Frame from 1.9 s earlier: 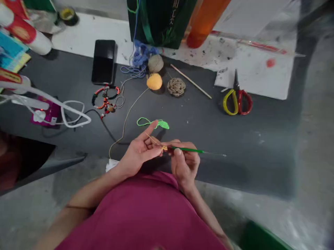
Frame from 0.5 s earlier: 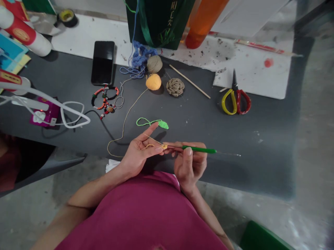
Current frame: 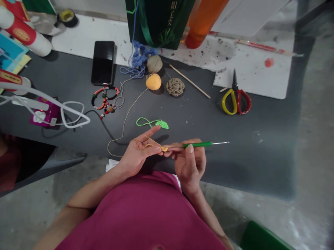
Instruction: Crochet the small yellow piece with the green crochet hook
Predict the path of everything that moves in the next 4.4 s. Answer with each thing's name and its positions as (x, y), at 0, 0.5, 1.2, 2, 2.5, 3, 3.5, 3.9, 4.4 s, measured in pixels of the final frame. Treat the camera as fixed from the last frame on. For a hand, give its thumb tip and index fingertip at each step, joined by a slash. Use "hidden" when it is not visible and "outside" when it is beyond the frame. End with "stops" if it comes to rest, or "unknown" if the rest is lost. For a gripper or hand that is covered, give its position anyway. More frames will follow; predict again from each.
green crochet hook: (198, 144) (191, 147) (193, 150) (192, 145) (178, 165) (194, 149) (191, 143) (185, 145) (179, 147)
left hand: (165, 148)/(162, 127) (164, 150)/(162, 128) (165, 148)/(163, 125) (166, 151)/(166, 129) (163, 147)/(160, 125) (164, 148)/(163, 128) (166, 156)/(170, 136) (163, 143)/(164, 126) (156, 146)/(159, 129)
right hand: (189, 145)/(183, 146) (177, 146)/(174, 146) (180, 149)/(177, 147) (182, 146)/(177, 146) (163, 153)/(162, 149) (179, 148)/(176, 146) (182, 144)/(176, 145) (172, 144)/(170, 143) (158, 148)/(164, 146)

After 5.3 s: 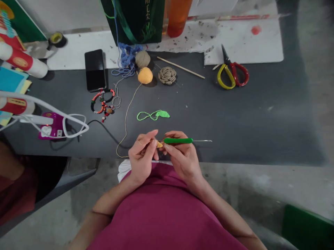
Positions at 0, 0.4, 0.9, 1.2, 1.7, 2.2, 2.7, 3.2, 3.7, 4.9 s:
green crochet hook: (179, 141) (182, 139) (193, 140) (190, 143) (189, 137) (195, 141) (190, 136) (191, 133) (193, 132) (200, 155)
small yellow crochet piece: (160, 145) (163, 142) (170, 140) (170, 141) (171, 143) (170, 142) (171, 141) (170, 142) (169, 143) (165, 144)
left hand: (156, 141)/(156, 133) (159, 138)/(159, 129) (161, 133)/(162, 118) (171, 143)/(161, 119) (173, 144)/(164, 120) (171, 143)/(158, 117) (171, 144)/(162, 120) (168, 145)/(161, 121) (164, 145)/(158, 122) (162, 141)/(156, 123)
right hand: (162, 145)/(165, 137) (166, 142)/(167, 134) (175, 140)/(177, 137) (173, 142)/(175, 138) (177, 139)/(179, 138) (176, 141)/(178, 139) (178, 136)/(179, 137) (180, 136)/(179, 136) (182, 135)/(181, 137) (176, 149)/(174, 148)

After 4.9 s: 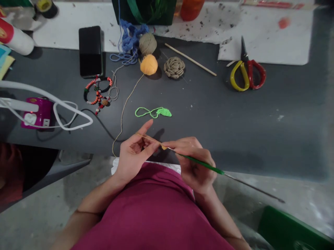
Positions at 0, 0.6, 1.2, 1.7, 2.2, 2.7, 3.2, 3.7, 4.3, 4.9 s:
green crochet hook: (204, 165) (206, 151) (190, 169) (206, 151) (193, 145) (198, 157) (198, 153) (202, 146) (193, 143) (190, 165)
small yellow crochet piece: (164, 147) (166, 146) (164, 146) (166, 149) (166, 151) (168, 152) (168, 151) (165, 151) (169, 155) (166, 150)
left hand: (161, 143)/(155, 122) (161, 142)/(154, 118) (165, 146)/(160, 123) (164, 147)/(162, 128) (166, 150)/(164, 128) (168, 151)/(161, 125) (167, 151)/(164, 127) (165, 152)/(163, 133) (168, 156)/(167, 135) (167, 151)/(161, 128)
right hand: (176, 154)/(174, 153) (178, 146)/(178, 145) (168, 152)/(164, 151) (183, 149)/(185, 147) (179, 147)/(178, 145) (173, 153)/(171, 150) (178, 152)/(177, 150) (188, 147)/(185, 146) (183, 145)/(179, 144) (168, 153)/(172, 152)

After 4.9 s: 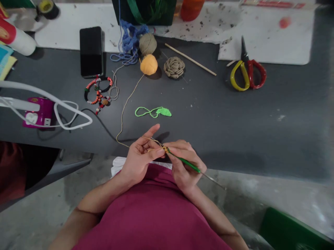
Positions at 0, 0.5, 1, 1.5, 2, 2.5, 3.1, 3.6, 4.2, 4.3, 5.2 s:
green crochet hook: (189, 164) (201, 152) (196, 143) (201, 147) (204, 150) (189, 165) (205, 145) (194, 141) (192, 145) stops
small yellow crochet piece: (165, 149) (164, 150) (163, 153) (172, 154) (169, 149) (166, 145) (164, 147) (168, 148) (169, 144) (168, 145) (170, 150)
left hand: (166, 150)/(160, 127) (164, 149)/(160, 129) (163, 150)/(163, 136) (170, 165)/(166, 132) (168, 148)/(160, 119) (169, 145)/(156, 115) (165, 145)/(163, 124) (167, 148)/(162, 124) (167, 145)/(160, 123) (167, 145)/(161, 123) (171, 148)/(164, 122)
right hand: (167, 153)/(171, 151) (182, 149)/(182, 147) (185, 145)/(182, 144) (188, 149)/(184, 148) (182, 149)/(181, 146) (167, 149)/(169, 147) (186, 144)/(184, 142) (180, 141)/(178, 140) (172, 142)/(175, 140) (172, 143)/(175, 141) (174, 145)/(171, 143)

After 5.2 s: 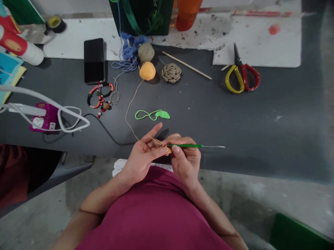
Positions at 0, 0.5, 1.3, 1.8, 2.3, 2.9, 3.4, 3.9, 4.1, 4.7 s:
green crochet hook: (189, 146) (187, 150) (192, 142) (194, 140) (198, 141) (201, 146) (203, 148) (204, 150) stops
left hand: (169, 149)/(163, 125) (168, 148)/(160, 125) (165, 150)/(161, 125) (163, 149)/(157, 124) (160, 150)/(155, 125) (160, 149)/(157, 129) (160, 150)/(156, 127) (160, 150)/(157, 130) (161, 150)/(158, 132) (161, 150)/(157, 125)
right hand: (172, 146)/(169, 144) (168, 147)/(166, 144) (181, 143)/(179, 141) (183, 141)/(180, 141) (186, 143)/(181, 144) (185, 149)/(181, 148) (187, 149)/(185, 148) (186, 151)/(182, 150) (185, 150)/(182, 149) (189, 151)/(186, 149)

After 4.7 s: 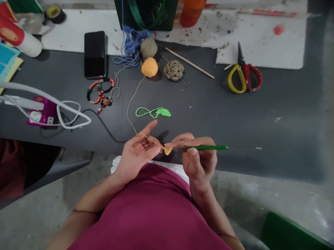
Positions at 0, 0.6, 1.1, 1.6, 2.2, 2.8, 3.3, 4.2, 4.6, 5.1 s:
green crochet hook: (208, 147) (197, 149) (202, 142) (204, 144) (206, 150) (200, 154) (201, 149) (201, 142) (202, 143) (207, 148)
left hand: (162, 148)/(158, 122) (168, 153)/(163, 125) (165, 151)/(162, 124) (162, 150)/(159, 121) (165, 154)/(161, 123) (168, 153)/(153, 115) (166, 155)/(152, 116) (164, 152)/(153, 116) stops
right hand: (190, 149)/(187, 147) (179, 152)/(176, 151) (192, 145)/(187, 146) (190, 146)/(186, 146) (187, 152)/(184, 150) (180, 154)/(176, 153) (184, 150)/(183, 148) (187, 146)/(182, 147) (188, 148)/(182, 147) (187, 151)/(184, 148)

